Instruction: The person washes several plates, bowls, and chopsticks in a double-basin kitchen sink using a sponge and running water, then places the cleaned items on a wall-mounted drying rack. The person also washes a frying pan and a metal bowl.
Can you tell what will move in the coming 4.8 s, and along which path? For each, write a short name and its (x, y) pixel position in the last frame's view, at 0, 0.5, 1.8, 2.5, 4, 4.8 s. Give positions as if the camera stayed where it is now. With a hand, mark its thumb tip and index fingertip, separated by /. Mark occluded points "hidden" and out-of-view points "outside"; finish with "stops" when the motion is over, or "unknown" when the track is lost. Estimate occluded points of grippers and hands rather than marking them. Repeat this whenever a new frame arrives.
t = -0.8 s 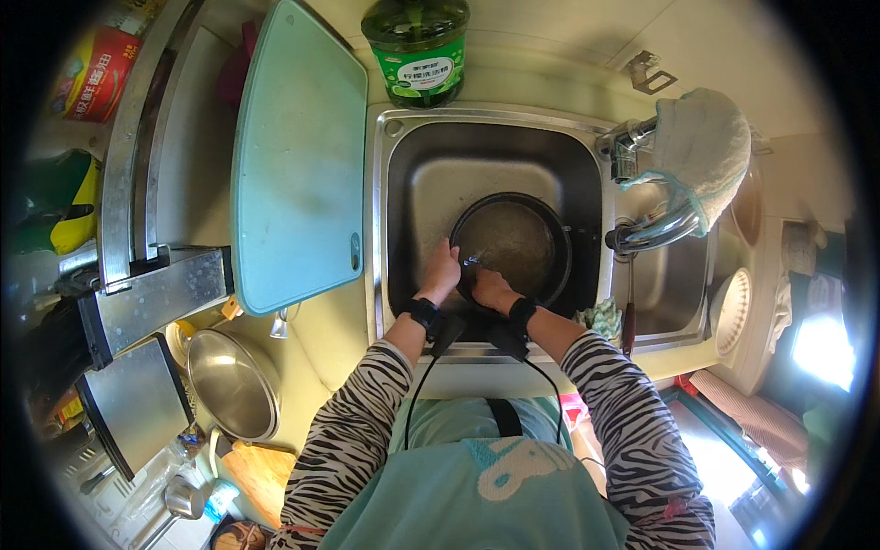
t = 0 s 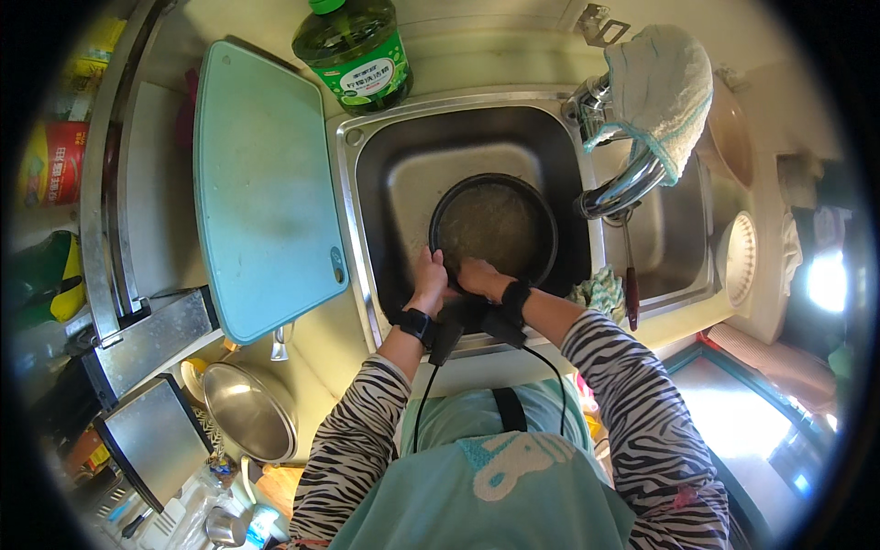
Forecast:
round black pot: (494, 235) (487, 236) (491, 242) (492, 241) (492, 243) (467, 198)
dark steel wool scrubber: hidden hidden (446, 263) hidden hidden (507, 274)
left hand: (438, 254)/(443, 247) (432, 223)/(427, 227) (437, 259)/(436, 244) (440, 261)/(438, 237) (448, 269)/(452, 246) (415, 234)/(427, 172)
right hand: (457, 273)/(460, 262) (506, 284)/(504, 282) (448, 272)/(446, 266) (469, 286)/(468, 281) (511, 294)/(511, 283) (509, 286)/(511, 265)

